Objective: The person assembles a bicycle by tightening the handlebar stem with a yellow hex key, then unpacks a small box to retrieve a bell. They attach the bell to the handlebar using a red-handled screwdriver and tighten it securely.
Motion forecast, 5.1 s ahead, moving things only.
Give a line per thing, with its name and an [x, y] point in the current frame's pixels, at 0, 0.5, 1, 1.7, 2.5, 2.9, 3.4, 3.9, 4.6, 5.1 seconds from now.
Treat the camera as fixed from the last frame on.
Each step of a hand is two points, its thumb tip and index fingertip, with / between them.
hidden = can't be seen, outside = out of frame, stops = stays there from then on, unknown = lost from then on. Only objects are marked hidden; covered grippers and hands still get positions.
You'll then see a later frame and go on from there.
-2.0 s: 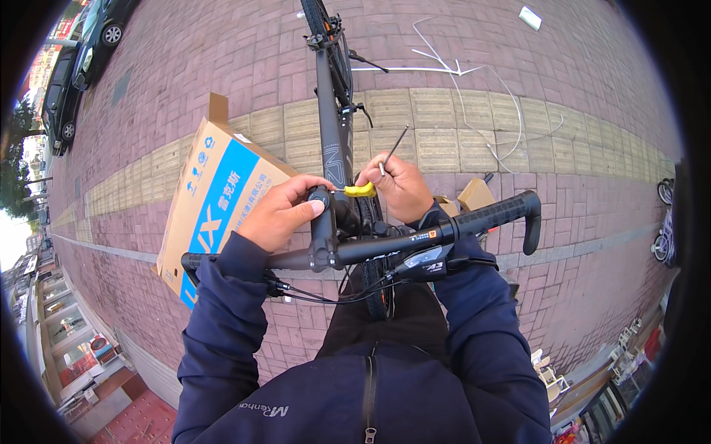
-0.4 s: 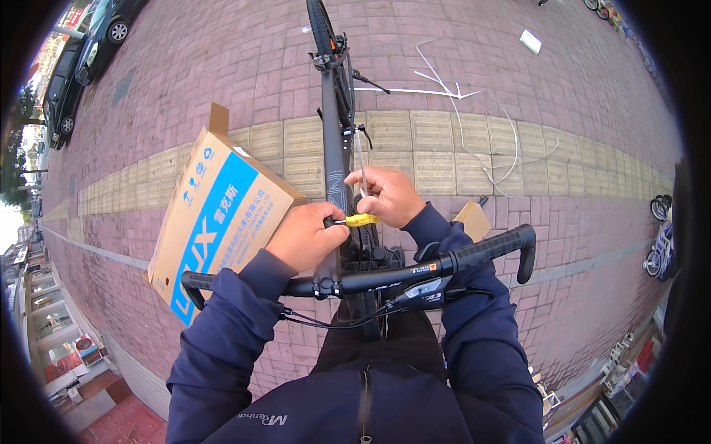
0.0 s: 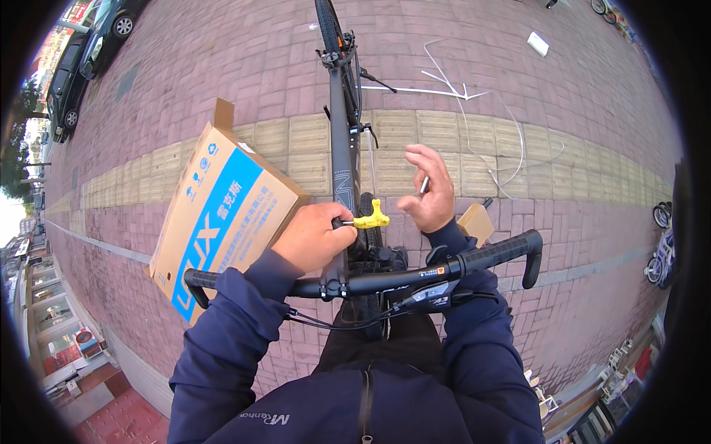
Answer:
yellow T-handle hex key: [373, 218] [370, 218] [367, 221] [390, 202] [367, 220] [365, 219] [372, 216] [376, 215] [379, 209] [386, 202]
black bicycle: [345, 211] [351, 206] [355, 208] [364, 217] [358, 217] [354, 216] [354, 211] [355, 220] [330, 238] [307, 247]
short metal tube: [424, 184] [408, 203] [393, 220] [417, 203] [391, 230] [390, 229] hidden hidden hidden hidden
left hand: [351, 231]/[345, 225] [350, 230]/[346, 223] [347, 233]/[344, 224] [347, 210]/[340, 223] [342, 212]/[339, 223] [342, 211]/[339, 224] [354, 234]/[346, 227] [359, 230]/[350, 223] [359, 221]/[349, 216] [363, 194]/[363, 204]
right hand: [393, 199]/[401, 157] [384, 219]/[363, 193] [370, 223]/[372, 216] [390, 202]/[390, 202] [364, 233]/[366, 212] [362, 233]/[362, 205] [363, 182]/[366, 175] [375, 205]/[375, 203] [373, 230]/[376, 228] [391, 202]/[383, 192]

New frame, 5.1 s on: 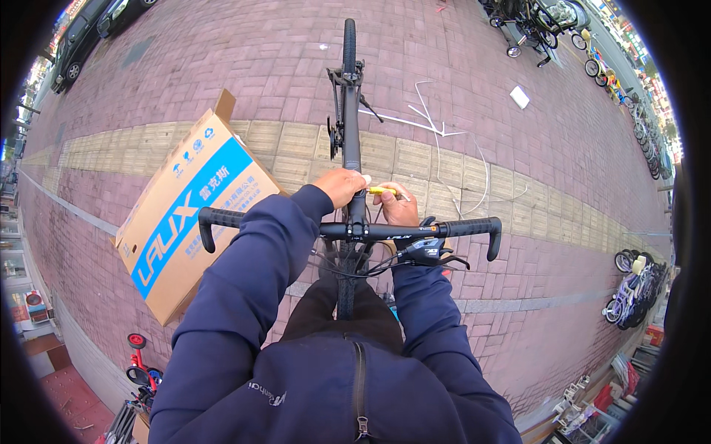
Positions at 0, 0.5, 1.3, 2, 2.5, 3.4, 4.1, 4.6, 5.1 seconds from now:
yellow T-handle hex key: [381, 191] [483, 260] [366, 169] [349, 175] [355, 184] [360, 188] [357, 180] [332, 172] [514, 275]
black bicycle: [352, 178] [341, 204] [341, 204] [341, 204] [341, 204] [341, 204] [341, 204] [335, 215] [352, 203]
short metal tube: hidden hidden hidden [382, 133] [354, 158] [356, 133] [362, 135] [342, 113] hidden
left hand: [365, 180]/[361, 191] [337, 172]/[341, 177] [366, 183]/[367, 153] [348, 175]/[348, 176] [356, 184]/[355, 186] [362, 187]/[363, 191] [362, 186]/[358, 185] [257, 191]/[246, 204] [228, 189]/[232, 207]
right hand: [387, 189]/[378, 184] [478, 261]/[476, 261] [373, 172]/[379, 163] [369, 144]/[386, 137] [348, 156]/[355, 162] [350, 139]/[348, 146] [348, 136]/[346, 140] [336, 111]/[328, 116] [512, 214]/[516, 218]

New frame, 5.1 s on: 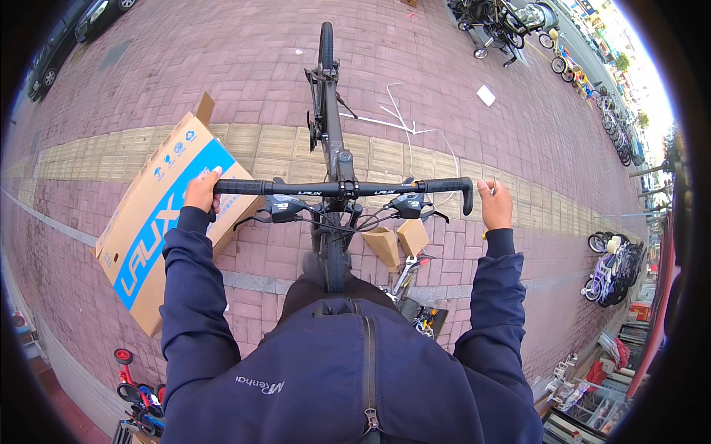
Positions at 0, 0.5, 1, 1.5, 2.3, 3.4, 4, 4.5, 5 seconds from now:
yellow T-handle hex key: [485, 234] [466, 250] [464, 242] [467, 248] [378, 335] [358, 338] hidden hidden hidden
black bicycle: [338, 172] [337, 169] [345, 166] [354, 168] [355, 174] [338, 171] [349, 180] [357, 192] [351, 211]
short metal tube: hidden hidden hidden hidden hidden [367, 325] [375, 272] [397, 219] hidden
small cardboard box: [412, 235] [412, 235] [412, 235] [412, 235] [412, 235] [412, 235] [412, 235] [401, 225] [397, 226]
left hand: [216, 167]/[218, 185] [216, 164]/[214, 184] [222, 160]/[223, 180] [217, 161]/[222, 180] [373, 210]/[373, 174] [365, 333]/[369, 322] [342, 280]/[351, 263] [352, 289]/[355, 271] [350, 286]/[325, 261]
right hand: [478, 180]/[482, 185] [468, 203]/[464, 209] [471, 197]/[465, 203] [472, 204]/[467, 211] [401, 311]/[390, 315] [376, 309]/[359, 313] [372, 268]/[373, 268] [389, 225]/[409, 215] [385, 227]/[406, 214]

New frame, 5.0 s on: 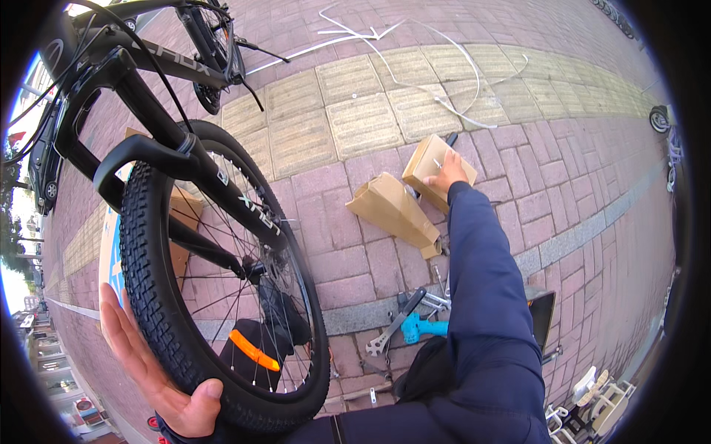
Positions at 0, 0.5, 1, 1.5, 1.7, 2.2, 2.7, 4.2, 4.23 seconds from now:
yellow T-handle hex key: hidden hidden hidden [444, 436] [432, 435] [378, 421] [393, 410] [417, 387] [416, 383]
black bicycle: [150, 122] [165, 141] [163, 171] [227, 334] stops
short metal tube: hidden hidden hidden hidden hidden [397, 410] [411, 396] hidden hidden
small cardboard box: [438, 172] [436, 179] [418, 227] outside outside outside outside [342, 432] [343, 432]
left hand: [219, 375]/[100, 291] [208, 384]/[127, 308] [205, 388]/[138, 294] outside/[298, 399] [346, 443]/[314, 399] [359, 415]/[326, 384] [374, 414]/[347, 383] [375, 398]/[352, 372] [375, 398]/[353, 372]
right hand: [423, 186]/[450, 150] [435, 180]/[453, 150] [430, 222]/[448, 199] [429, 440]/[433, 368] [395, 429]/[403, 376] [402, 388]/[378, 393] [419, 369]/[400, 377] [395, 361]/[394, 361] [398, 355]/[396, 356]

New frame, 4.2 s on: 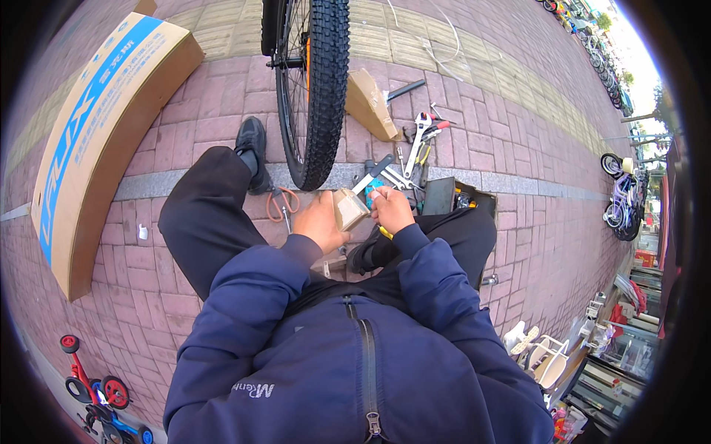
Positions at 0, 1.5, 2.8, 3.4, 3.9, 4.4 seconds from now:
small cardboard box: [349, 209] [381, 225] [371, 183] [369, 202] [358, 210] [368, 212]
orange-handled scissors: [283, 205] [397, 173] [372, 318] [376, 302] [398, 300] [460, 227]
left hand: [348, 236]/[330, 200] [367, 252]/[360, 209] [367, 217]/[342, 156] [364, 228]/[363, 174] [355, 234]/[363, 182] [375, 230]/[353, 172]
right hand: [372, 194]/[368, 199] [410, 182]/[413, 182] [407, 315]/[397, 308] [413, 285]/[391, 292] [427, 289]/[409, 295] [433, 231]/[434, 222]

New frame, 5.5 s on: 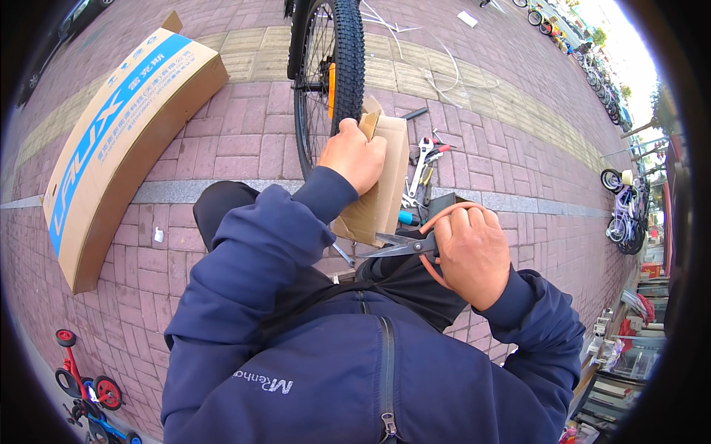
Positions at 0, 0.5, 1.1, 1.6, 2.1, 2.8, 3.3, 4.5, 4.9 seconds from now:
small cardboard box: [374, 183] [384, 190] [356, 224] [371, 203] [390, 221] [384, 224] [389, 231] [408, 201] [415, 193]
orange-handled scissors: [424, 245] [431, 253] hidden hidden hidden hidden hidden hidden [345, 226]
bell in a white plastic bag: hidden hidden hidden hidden hidden hidden hidden [340, 258] [359, 282]
left hand: [374, 138]/[354, 134] [365, 159]/[367, 162] [347, 202]/[348, 198] [368, 212]/[365, 203] [360, 202]/[355, 175] [361, 169]/[353, 162] [383, 224]/[387, 208] [335, 198]/[329, 220] [361, 245]/[376, 261]
right hand: [429, 250]/[446, 229] [438, 260]/[451, 245] [383, 217]/[394, 213] [376, 222]/[404, 189] [421, 216]/[417, 208] [417, 230]/[407, 216] [421, 234]/[408, 220] [437, 210]/[433, 197] [437, 202]/[435, 190]

